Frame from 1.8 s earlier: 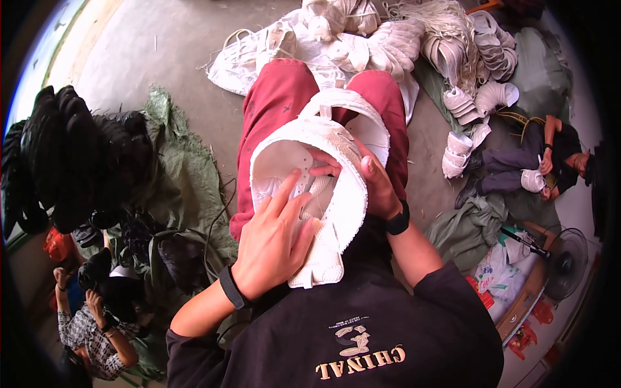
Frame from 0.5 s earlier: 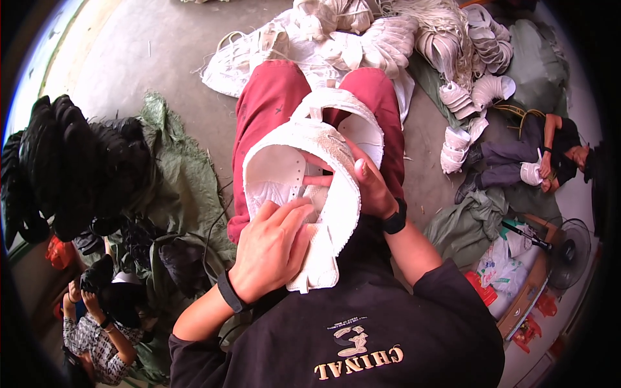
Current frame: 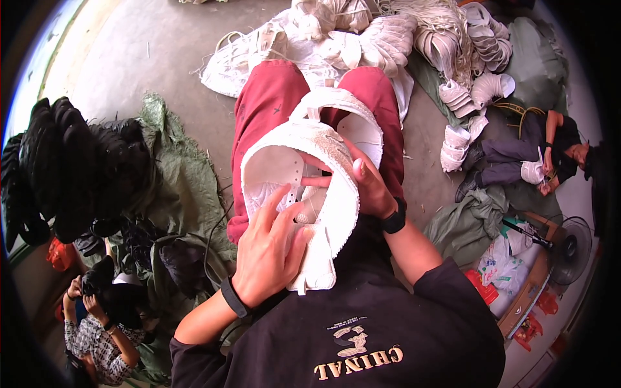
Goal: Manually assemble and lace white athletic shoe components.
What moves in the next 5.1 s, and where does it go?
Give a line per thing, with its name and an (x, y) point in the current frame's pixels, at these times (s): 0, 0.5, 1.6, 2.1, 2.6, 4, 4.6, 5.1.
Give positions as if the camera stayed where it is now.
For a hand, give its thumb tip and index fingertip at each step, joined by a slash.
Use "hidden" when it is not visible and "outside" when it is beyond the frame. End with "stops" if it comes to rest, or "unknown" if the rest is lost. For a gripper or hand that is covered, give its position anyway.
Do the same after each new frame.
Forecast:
white shoe upper: (301, 193) (301, 193) (302, 193) (303, 192) (303, 190) (298, 194) (285, 192) (247, 192)
left hand: (305, 231)/(304, 207) (306, 230)/(309, 204) (304, 229)/(315, 203) (316, 248)/(318, 217) (332, 276)/(320, 226) (329, 284)/(318, 232) (321, 280)/(309, 230) (310, 290)/(280, 228)

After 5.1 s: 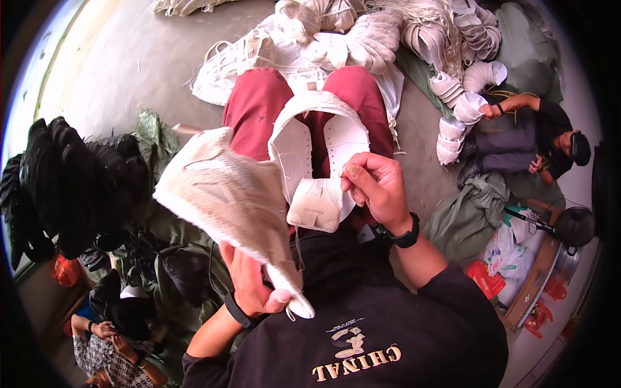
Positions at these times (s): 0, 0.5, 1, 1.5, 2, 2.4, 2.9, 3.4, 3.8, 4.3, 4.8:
white shoe upper: (231, 202) (229, 211) (304, 176) (406, 157) (409, 159) (409, 159) (401, 159) (396, 159) (398, 159) (398, 160) (400, 165)
left hand: (296, 293)/(266, 235) (275, 285)/(257, 238) (356, 280)/(324, 229) (424, 240)/(422, 189) (433, 230)/(429, 185) (442, 223)/(458, 177) (443, 221)/(470, 192) (436, 228)/(470, 202) (439, 227)/(466, 197) (443, 228)/(464, 203) (440, 190)/(445, 145)
right hand: (352, 166)/(344, 173) (432, 151)/(423, 156) (431, 161)/(424, 169) (481, 164)/(416, 134) (434, 145)/(392, 138) (424, 148)/(384, 147) (424, 156)/(388, 152) (420, 163)/(390, 160) (419, 164)/(388, 163) (418, 165)/(394, 171) (431, 156)/(398, 145)

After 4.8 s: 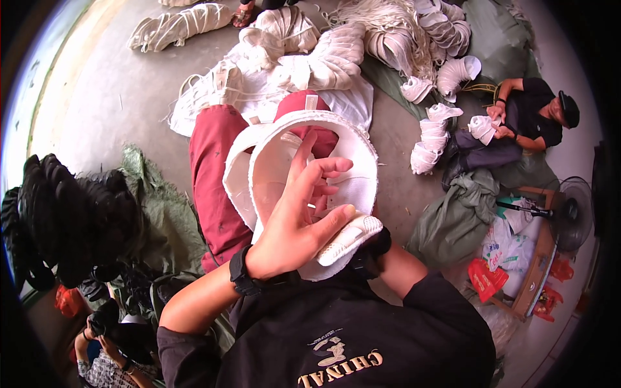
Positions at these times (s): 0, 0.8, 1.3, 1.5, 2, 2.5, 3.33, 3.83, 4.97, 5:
white shoe upper: (314, 188) (314, 189) (315, 190) (316, 191) (318, 191) (316, 195) (324, 199) (326, 200) (313, 204) (312, 201)
left hand: (351, 209)/(350, 163) (360, 208)/(350, 154) (358, 215)/(351, 160) (362, 214)/(353, 160) (365, 214)/(355, 161) (332, 162)/(327, 142) (335, 138)/(344, 142) (340, 139)/(342, 143) (324, 193)/(327, 191) (321, 196)/(324, 193)
right hand: (357, 172)/(323, 167) (346, 181)/(318, 180) (355, 172)/(323, 169) (351, 175)/(321, 175) (347, 179)/(321, 179) (361, 180)/(325, 173) (367, 171)/(338, 163) (366, 171)/(334, 169) (360, 178)/(323, 182) (358, 178)/(319, 181)

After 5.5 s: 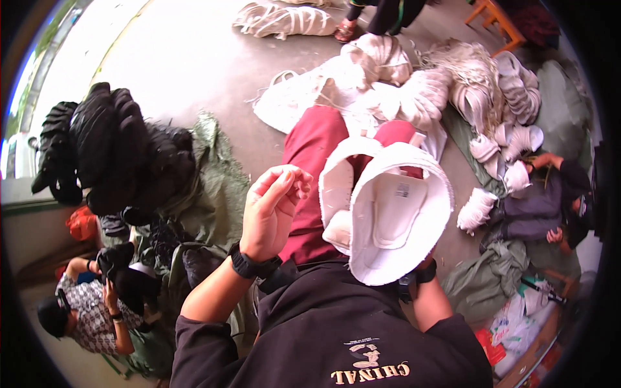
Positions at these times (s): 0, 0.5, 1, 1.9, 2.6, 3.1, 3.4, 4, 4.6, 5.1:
white shoe upper: hidden hidden hidden hidden (379, 201) (378, 199) (377, 199) (375, 202) (376, 203) (408, 200)
left hand: (288, 173)/(300, 171) (226, 178)/(237, 172) (223, 183)/(230, 179) (273, 180)/(278, 191) (386, 175)/(397, 152) (391, 181)/(403, 158) (393, 191)/(405, 171) (395, 192)/(407, 172) (397, 203)/(411, 181) (394, 234)/(406, 227)

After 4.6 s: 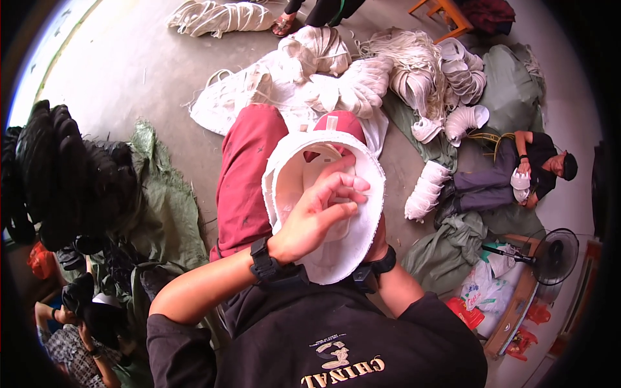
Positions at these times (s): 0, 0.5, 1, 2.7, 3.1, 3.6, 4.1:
white shoe upper: (330, 206) (364, 197) (401, 182) hidden (490, 202) (503, 195) (502, 195)
white shoe upper: (271, 186) (271, 186) (271, 186) (271, 186) (320, 194) (348, 200) (337, 167)
left hand: (355, 205)/(366, 178) (358, 243)/(370, 233) (328, 200)/(333, 194) (321, 221)/(330, 216) (321, 162)/(317, 136) (371, 184)/(365, 156) (392, 156)/(348, 141)
right hand: (371, 188)/(339, 182) (395, 202)/(381, 183) (446, 190)/(419, 168) unknown

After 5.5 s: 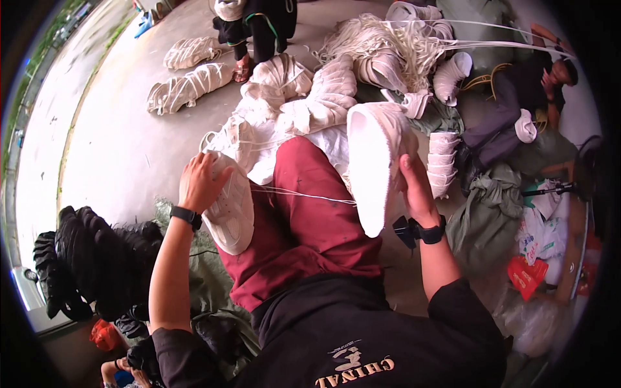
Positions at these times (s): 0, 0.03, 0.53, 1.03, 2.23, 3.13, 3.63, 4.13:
white shoe upper: (380, 163) (377, 162) (350, 149) (319, 147) (306, 176) (300, 172) stops
white shoe upper: (228, 204) (226, 203) (212, 189) (212, 189) (212, 189) (239, 177) (246, 160) hidden
left hand: (230, 169)/(217, 156) (228, 169)/(216, 156) (336, 202)/(339, 177) (280, 184)/(283, 196) (280, 148)/(275, 139) (235, 172)/(216, 145) (245, 159)/(228, 139) unknown
right hand: (407, 152)/(395, 138) (405, 150)/(392, 136) (358, 148)/(362, 120) (312, 146)/(340, 111) (299, 163)/(319, 126) (370, 172)/(370, 170) (358, 165)/(359, 162) (359, 145)/(359, 149)

